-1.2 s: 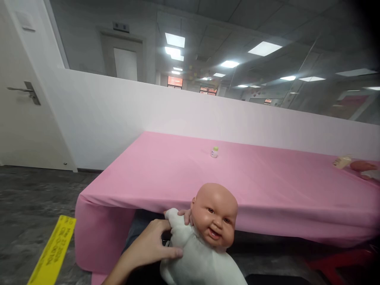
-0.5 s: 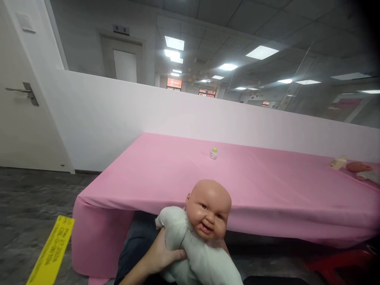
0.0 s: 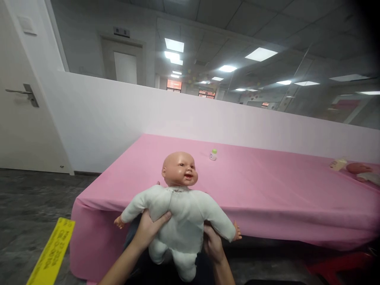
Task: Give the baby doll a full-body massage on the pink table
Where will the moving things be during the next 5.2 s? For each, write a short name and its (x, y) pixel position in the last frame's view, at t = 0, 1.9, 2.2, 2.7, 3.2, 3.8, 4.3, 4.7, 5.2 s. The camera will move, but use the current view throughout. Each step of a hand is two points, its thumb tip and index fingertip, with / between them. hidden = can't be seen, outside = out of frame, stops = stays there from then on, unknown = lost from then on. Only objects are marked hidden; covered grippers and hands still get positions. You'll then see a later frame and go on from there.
baby doll in white onesie: (177, 220) (178, 165) stops
left hand: (168, 210)/(167, 199) (174, 156)/(168, 161) (169, 157)/(161, 162) (174, 158)/(167, 164) (177, 161)/(171, 162) stops
right hand: (202, 226)/(196, 213) (188, 155)/(188, 156) (187, 156)/(192, 163) (188, 160)/(193, 166) stops

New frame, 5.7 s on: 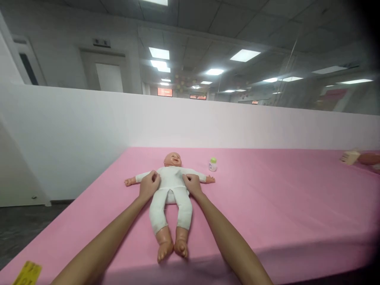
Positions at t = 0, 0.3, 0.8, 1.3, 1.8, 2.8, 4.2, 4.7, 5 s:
left hand: (158, 176)/(157, 180) (166, 160)/(165, 160) (170, 155)/(169, 152) (170, 156)/(171, 154) (168, 157)/(169, 155) (171, 159)/(171, 156) stops
right hand: (184, 175)/(190, 182) (183, 162)/(183, 167) (175, 156)/(176, 154) stops

